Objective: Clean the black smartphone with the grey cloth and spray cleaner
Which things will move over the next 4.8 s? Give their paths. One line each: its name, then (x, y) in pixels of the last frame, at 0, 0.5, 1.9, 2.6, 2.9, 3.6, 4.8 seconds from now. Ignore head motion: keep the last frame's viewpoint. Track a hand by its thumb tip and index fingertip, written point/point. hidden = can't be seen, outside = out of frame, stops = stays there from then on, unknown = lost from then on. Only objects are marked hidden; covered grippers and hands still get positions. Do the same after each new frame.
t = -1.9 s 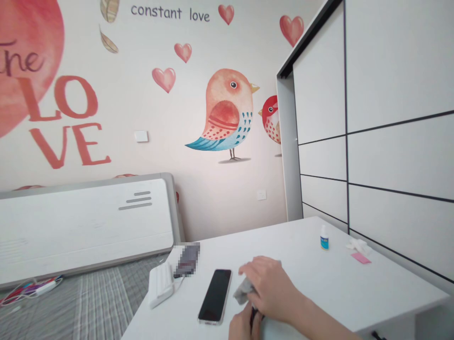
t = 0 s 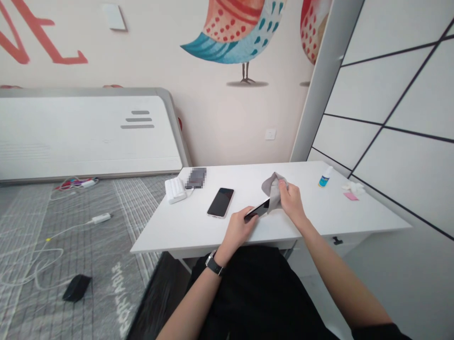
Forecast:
black smartphone: (260, 209) (277, 207) (273, 206) (260, 215) (259, 215) (259, 215) (270, 205)
grey cloth: (274, 189) (257, 211) (259, 211) (264, 206) (269, 205) (268, 206) (258, 210)
right hand: (280, 181)/(276, 196) (251, 212)/(248, 210) (258, 209)/(252, 204) (254, 216)/(254, 199) (257, 216)/(260, 194) (256, 219)/(260, 198) (254, 230)/(254, 201)

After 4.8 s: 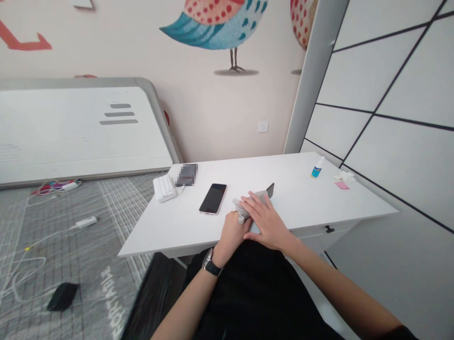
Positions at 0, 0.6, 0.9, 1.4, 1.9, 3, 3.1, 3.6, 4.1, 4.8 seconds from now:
black smartphone: (263, 198) (255, 212) (252, 211) (263, 197) (254, 209) (266, 203) (263, 205) (260, 205) stops
grey cloth: (250, 205) (264, 201) (262, 200) (248, 206) (264, 199) (254, 210) (254, 205) (251, 210) (250, 209) (245, 210)
left hand: (252, 214)/(252, 215) (252, 213)/(252, 215) (253, 213)/(252, 214) (252, 214)/(252, 213) (252, 213)/(253, 215) (251, 218)/(252, 221) (250, 217)/(251, 219) (244, 218)/(243, 217) (194, 166)/(190, 161) (244, 222)/(243, 219)
right hand: (246, 226)/(246, 195) (249, 220)/(254, 191) (249, 217)/(255, 189) (245, 227)/(247, 195) (251, 214)/(256, 188) (247, 219)/(248, 199) (249, 214)/(250, 195) (242, 217)/(248, 209) (241, 219)/(248, 210) (239, 214)/(243, 208)

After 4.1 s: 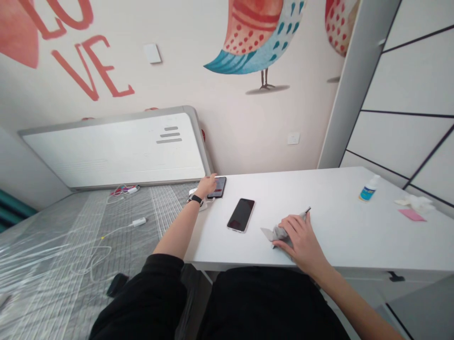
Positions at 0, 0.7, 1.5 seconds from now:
black smartphone: (293, 226) (290, 228) (281, 232)
left hand: (224, 180)/(222, 175) (275, 245)/(273, 241) (272, 241)/(272, 243)
right hand: (271, 242)/(279, 232) (270, 237)/(274, 229) (283, 221)/(277, 220)

